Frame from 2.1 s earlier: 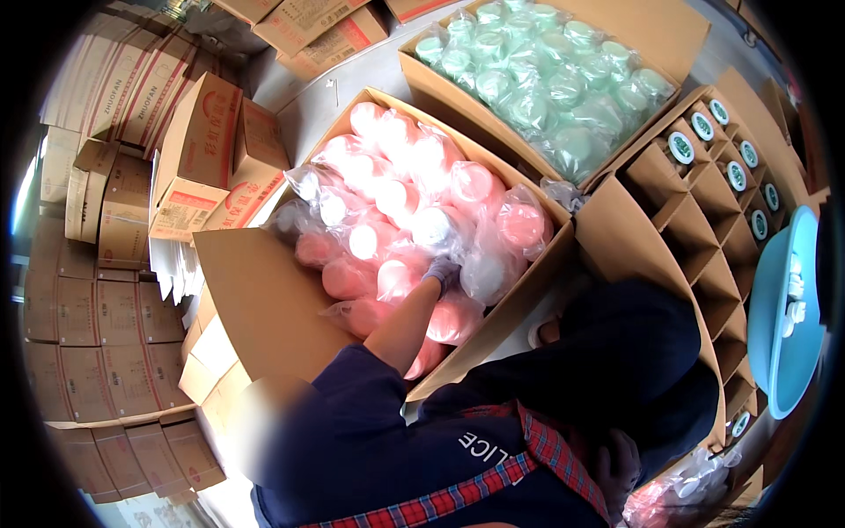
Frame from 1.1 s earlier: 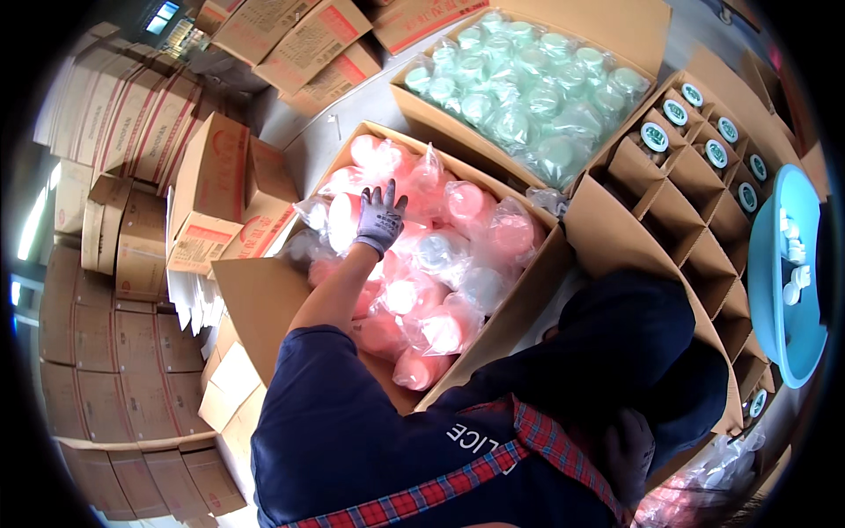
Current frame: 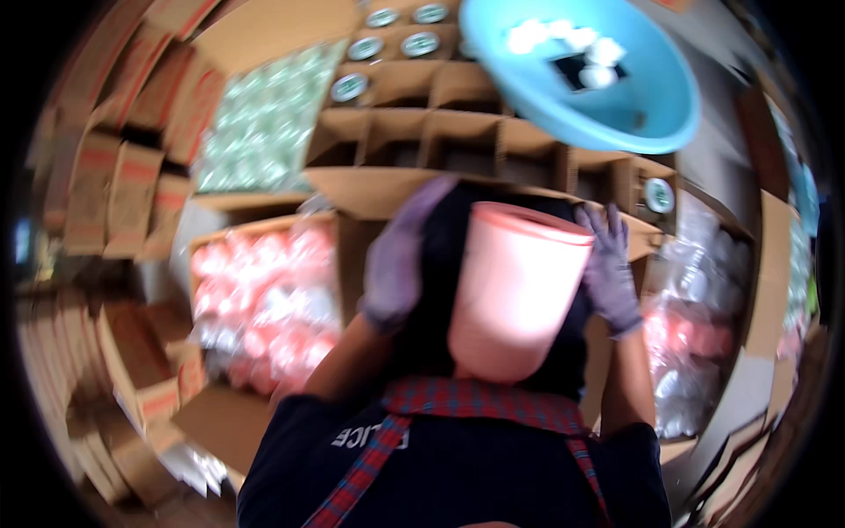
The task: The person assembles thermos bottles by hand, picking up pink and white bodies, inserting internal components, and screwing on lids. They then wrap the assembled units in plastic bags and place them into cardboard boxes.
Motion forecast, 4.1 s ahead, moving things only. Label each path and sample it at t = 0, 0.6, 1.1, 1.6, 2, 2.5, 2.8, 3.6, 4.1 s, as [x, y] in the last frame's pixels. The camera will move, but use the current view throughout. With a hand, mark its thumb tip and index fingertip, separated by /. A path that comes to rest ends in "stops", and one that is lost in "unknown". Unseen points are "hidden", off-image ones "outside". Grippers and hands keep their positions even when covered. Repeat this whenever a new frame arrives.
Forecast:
pink thermos body: [515, 293] [513, 275] [511, 296] [511, 296] [511, 296] [523, 309] [498, 273] [512, 300] [530, 302]
pink round base with black screw plug: [532, 222] [520, 182] [424, 137] [417, 124] [388, 100] [373, 101] stops
pink cup-shaped thermos cap: hidden hidden hidden hidden [478, 368] [492, 386] [556, 341] [543, 73] [543, 73]
left hand: [423, 222]/[448, 184] [459, 208]/[493, 161] [414, 184]/[399, 122] [402, 155]/[386, 116] [362, 103]/[357, 94] [479, 254]/[475, 215] [340, 205]/[348, 214] [403, 288]/[417, 292] [536, 352]/[554, 254]
right hand: [579, 265]/[588, 207] [578, 187]/[550, 155] [460, 167]/[463, 106] [446, 159]/[469, 110] [594, 242]/[602, 207] [545, 356]/[566, 306] [541, 375]/[581, 294] [659, 254]/[638, 218] [612, 223]/[602, 190]

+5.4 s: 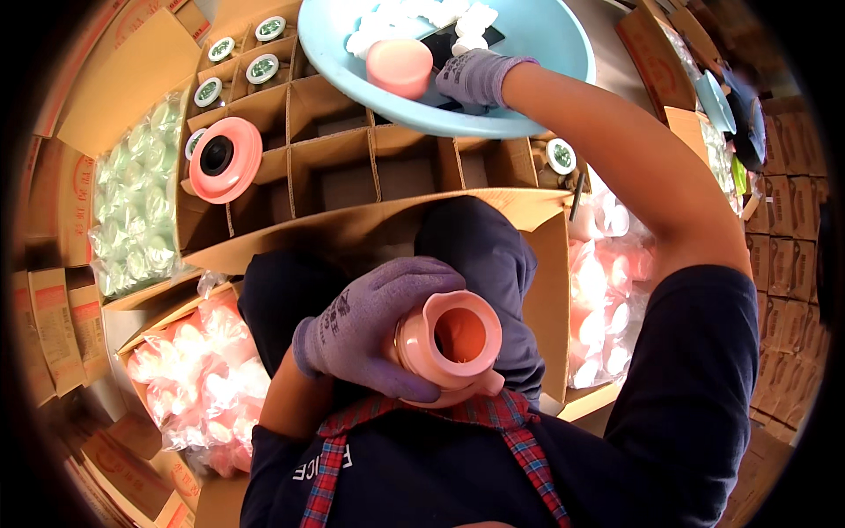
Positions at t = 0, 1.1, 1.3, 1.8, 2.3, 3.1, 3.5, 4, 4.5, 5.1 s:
pink thermos body: [442, 350] [448, 315] [457, 332] [383, 297] [393, 265] [377, 268] [377, 273] [384, 277] [386, 275] [396, 271]
small knife with black handle: hidden [483, 110] [477, 82] [486, 362] [516, 317] [515, 311] [508, 317] [499, 324] [497, 330] [579, 307]
left hand: [434, 390]/[459, 288] [471, 356]/[457, 216] [483, 362]/[489, 256] [473, 366]/[476, 358] [482, 332]/[507, 297] [495, 321]/[518, 289] [497, 323]/[515, 294] [498, 322]/[519, 302] [508, 326]/[519, 305] [491, 334]/[512, 309]
right hand: [465, 95]/[462, 89] [460, 121]/[449, 120] [499, 87]/[480, 76] [538, 386]/[521, 366] [557, 354]/[552, 328] [562, 359]/[553, 319] [554, 371]/[545, 329] [537, 384]/[540, 334] [537, 384]/[538, 342] [597, 354]/[590, 322]

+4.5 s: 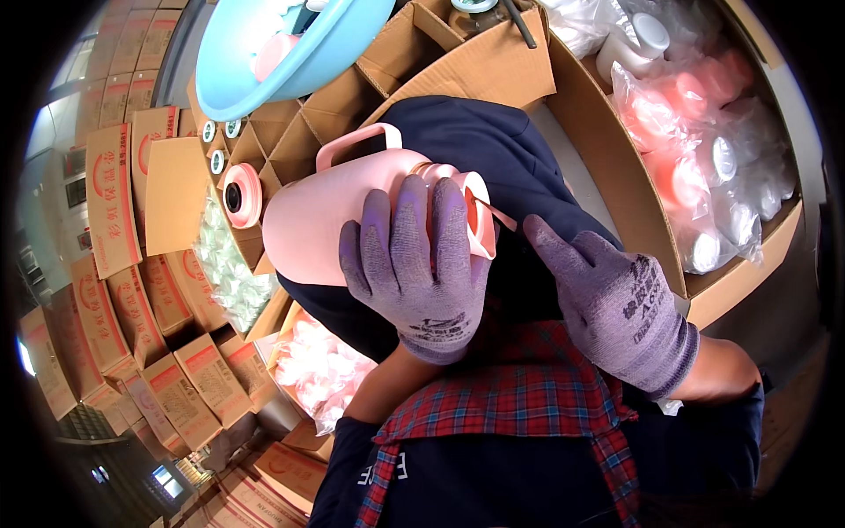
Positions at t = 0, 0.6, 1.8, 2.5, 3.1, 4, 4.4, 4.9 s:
pink thermos body: [363, 214] [372, 206] [389, 210] [388, 213] [398, 243] [436, 196] [442, 219] [442, 219]
pink round base with black screw plug: [240, 195] [240, 195] [240, 195] [240, 195] [240, 195] [240, 195] [270, 183] [227, 212]
small knife with black handle: [507, 222] [612, 150] [532, 245] [533, 250] [599, 175] [293, 1] [282, 50] [319, 40]
left hand: [470, 212]/[448, 182] [457, 230]/[397, 193] [449, 255]/[435, 232] [460, 245]/[457, 228] [382, 347]/[295, 287] [418, 318]/[420, 303] [259, 193]/[243, 211] [219, 256]/[204, 231]
right hand: [574, 281]/[534, 218] [652, 211]/[623, 164] [591, 289]/[540, 251] [585, 301]/[538, 255] [626, 234]/[601, 202] outside [294, 34]/[294, 32] [234, 238]/[189, 211]

